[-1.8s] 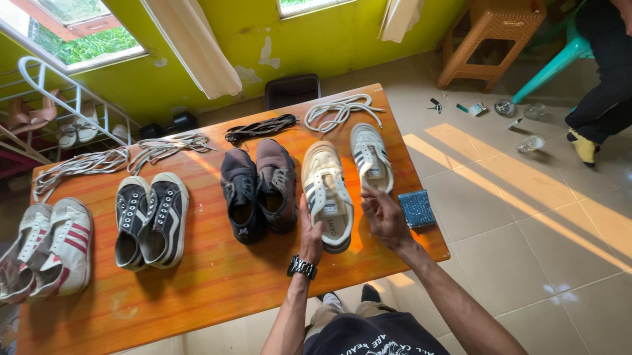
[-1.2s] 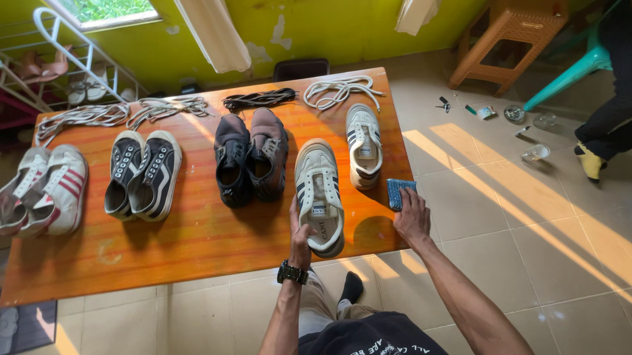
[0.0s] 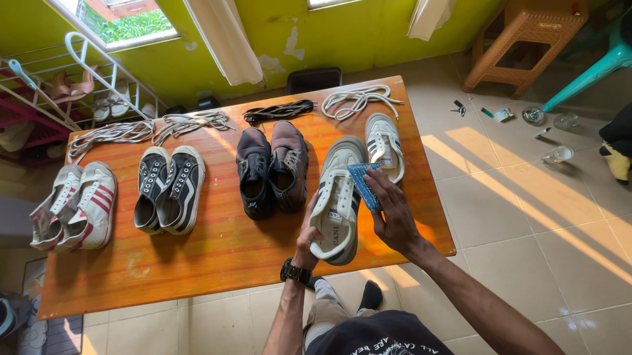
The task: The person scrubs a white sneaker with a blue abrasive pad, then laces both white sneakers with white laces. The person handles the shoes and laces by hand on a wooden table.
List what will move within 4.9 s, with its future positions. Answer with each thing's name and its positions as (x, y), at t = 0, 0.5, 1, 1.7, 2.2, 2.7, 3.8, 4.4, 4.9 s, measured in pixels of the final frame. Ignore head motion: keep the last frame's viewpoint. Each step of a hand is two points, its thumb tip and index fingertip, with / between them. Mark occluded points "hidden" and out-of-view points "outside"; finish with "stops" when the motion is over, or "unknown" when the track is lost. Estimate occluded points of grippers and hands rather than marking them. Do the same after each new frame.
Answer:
white sneaker with navy stripes: (339, 200) (341, 198) (344, 203) (345, 205) (345, 207) (349, 209) (364, 214) (358, 210) (332, 183)
blue abrasive pad: (366, 184) (362, 195) (357, 194) (350, 186) (356, 186) (349, 205) (389, 178) (361, 190) (335, 151)
left hand: (318, 236)/(321, 192) (324, 237)/(318, 188) (330, 236)/(317, 190) (335, 234)/(316, 191) (334, 235)/(315, 192) (335, 238)/(319, 192) (352, 240)/(335, 200) (343, 241)/(332, 195) (314, 212)/(308, 167)
right hand: (373, 204)/(367, 179) (375, 211)/(362, 193) (371, 208)/(354, 191) (364, 199)/(348, 179) (368, 205)/(355, 183) (367, 211)/(346, 200) (392, 202)/(385, 173) (372, 208)/(355, 187) (347, 171)/(332, 151)

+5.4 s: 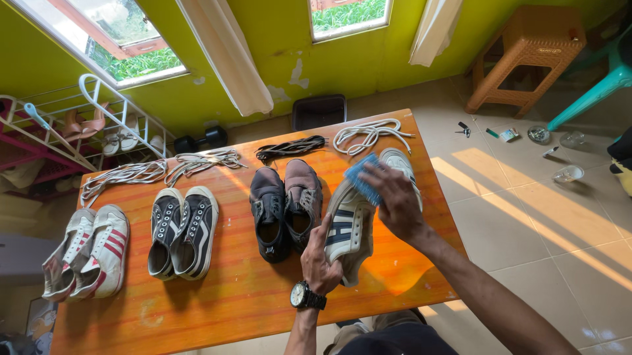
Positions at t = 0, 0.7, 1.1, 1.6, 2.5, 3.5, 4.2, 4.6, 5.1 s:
white sneaker with navy stripes: (349, 224) (346, 218) (349, 223) (344, 229) (340, 233) stops
blue abrasive pad: (366, 178) (359, 180) (372, 184) (375, 208) (372, 220) (365, 223) (367, 221) (368, 217) (368, 208)
left hand: (333, 255)/(327, 212) (338, 240)/(322, 206) (329, 259)/(326, 211) (322, 263)/(329, 224) (320, 261)/(332, 249) (315, 266)/(327, 253) (314, 263)/(327, 249) stops
right hand: (381, 194)/(363, 174) (373, 193)/(356, 179) (384, 200)/(368, 182) (394, 230)/(374, 206) (386, 242)/(370, 219) (377, 244)/(361, 220) (381, 243)/(364, 216) (382, 238)/(365, 211) (381, 229)/(367, 201)

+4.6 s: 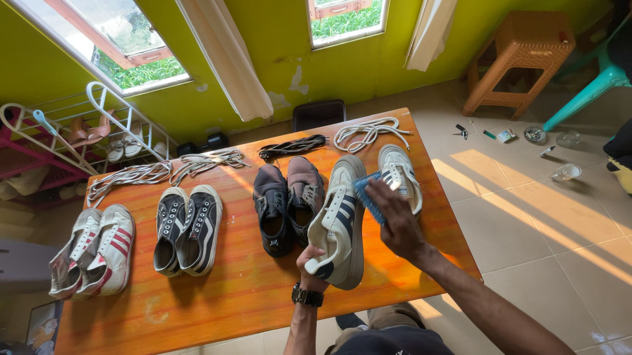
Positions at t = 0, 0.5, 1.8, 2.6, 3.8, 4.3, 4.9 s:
blue abrasive pad: (371, 196) (371, 188) (377, 186) (372, 188) (369, 201) (376, 201) (366, 222)
left hand: (320, 250)/(333, 238) (321, 247)/(333, 236) (322, 258)/(330, 221) (316, 253)/(324, 231) (328, 241)/(336, 218) (325, 246)/(330, 197) (327, 246)/(330, 199)
right hand: (386, 217)/(369, 189) (384, 209)/(371, 180) (388, 203)/(377, 178) (392, 209)/(367, 180) (386, 228)/(366, 201) (392, 223)/(374, 196) (379, 240)/(364, 221)

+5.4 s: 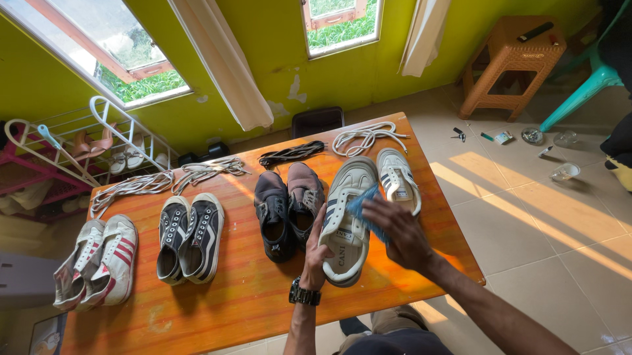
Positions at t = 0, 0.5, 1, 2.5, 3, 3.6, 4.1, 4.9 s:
white sneaker with navy stripes: (348, 222) (353, 222) (355, 220) (356, 221) (360, 220) (375, 211) (391, 195) (388, 190)
blue abrasive pad: (369, 212) (382, 187) (361, 199) (375, 183) (371, 198) (379, 195) (392, 183) (395, 175)
left hand: (329, 252)/(326, 203) (338, 250)/(329, 203) (340, 251)/(329, 200) (346, 247)/(332, 201) (350, 245)/(333, 201) (365, 238)/(348, 192) (379, 223)/(361, 178) (379, 215)/(360, 173)
right hand: (380, 227)/(365, 211) (394, 206)/(379, 182) (372, 215)/(356, 199) (388, 203)/(368, 181) (382, 213)/(363, 196) (387, 216)/(370, 195) (402, 202)/(385, 181) (399, 202)/(391, 173)

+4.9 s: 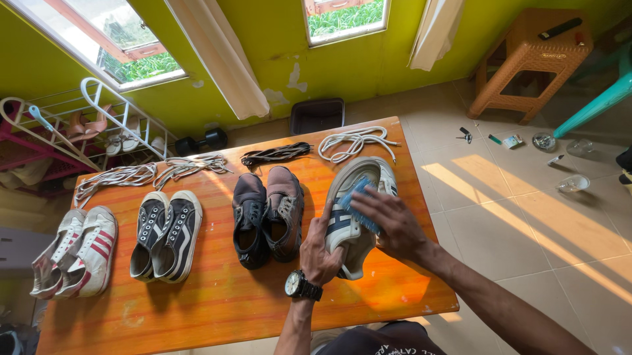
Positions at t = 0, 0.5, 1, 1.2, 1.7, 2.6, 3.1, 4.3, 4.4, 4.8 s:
white sneaker with navy stripes: (353, 218) (353, 219) (354, 221) (353, 221) (350, 221) (345, 230) (346, 229) (341, 229) (340, 229) (335, 227)
blue abrasive pad: (360, 204) (359, 213) (360, 221) (372, 200) (364, 202) (355, 225) (351, 232) (361, 204) (371, 191) (362, 195)
left hand: (341, 244)/(326, 198) (339, 247)/(328, 198) (339, 247)/(328, 199) (339, 248)/(329, 199) (338, 248)/(326, 200) (331, 258)/(319, 210) (334, 255)/(320, 210) (323, 261)/(316, 211) (322, 262)/(316, 212) (316, 251)/(316, 206)
right hand: (364, 231)/(354, 203) (370, 234)/(354, 212) (369, 240)/(353, 221) (384, 217)/(365, 195) (375, 220)/(357, 198) (371, 237)/(348, 225) (370, 245)/(342, 233) (379, 223)/(354, 203) (387, 215)/(366, 187) (373, 213)/(357, 192)

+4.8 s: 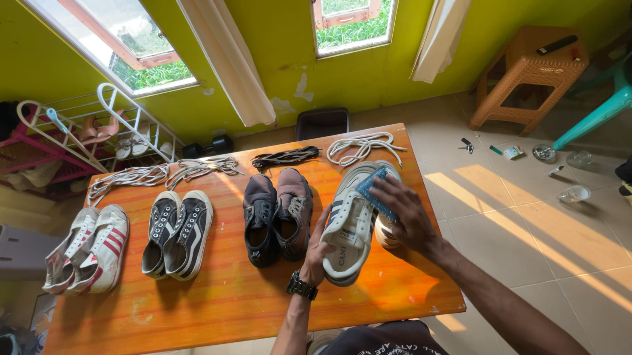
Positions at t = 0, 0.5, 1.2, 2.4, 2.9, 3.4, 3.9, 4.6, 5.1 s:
white sneaker with navy stripes: (350, 224) (337, 215) (335, 203) (337, 199) (337, 202) (336, 208) (339, 214) (338, 219) (344, 222)
blue abrasive pad: (377, 192) (351, 219) (357, 196) (360, 219) (366, 204) (367, 188) (374, 177) (372, 171) (356, 179)
left hand: (332, 247)/(331, 204) (317, 232)/(331, 218) (310, 216)/(323, 215) (317, 208)/(333, 206) (315, 213)/(327, 213) (315, 224)/(329, 215) (315, 230)/(327, 202) (316, 247)/(321, 200) (327, 247)/(324, 204)
right hand: (388, 210)/(372, 189) (363, 233)/(348, 219) (371, 219)/(354, 189) (366, 232)/(353, 218) (376, 220)/(360, 199) (377, 204)/(368, 171) (379, 194)/(377, 163) (378, 182)/(367, 160) (373, 197)/(350, 178)

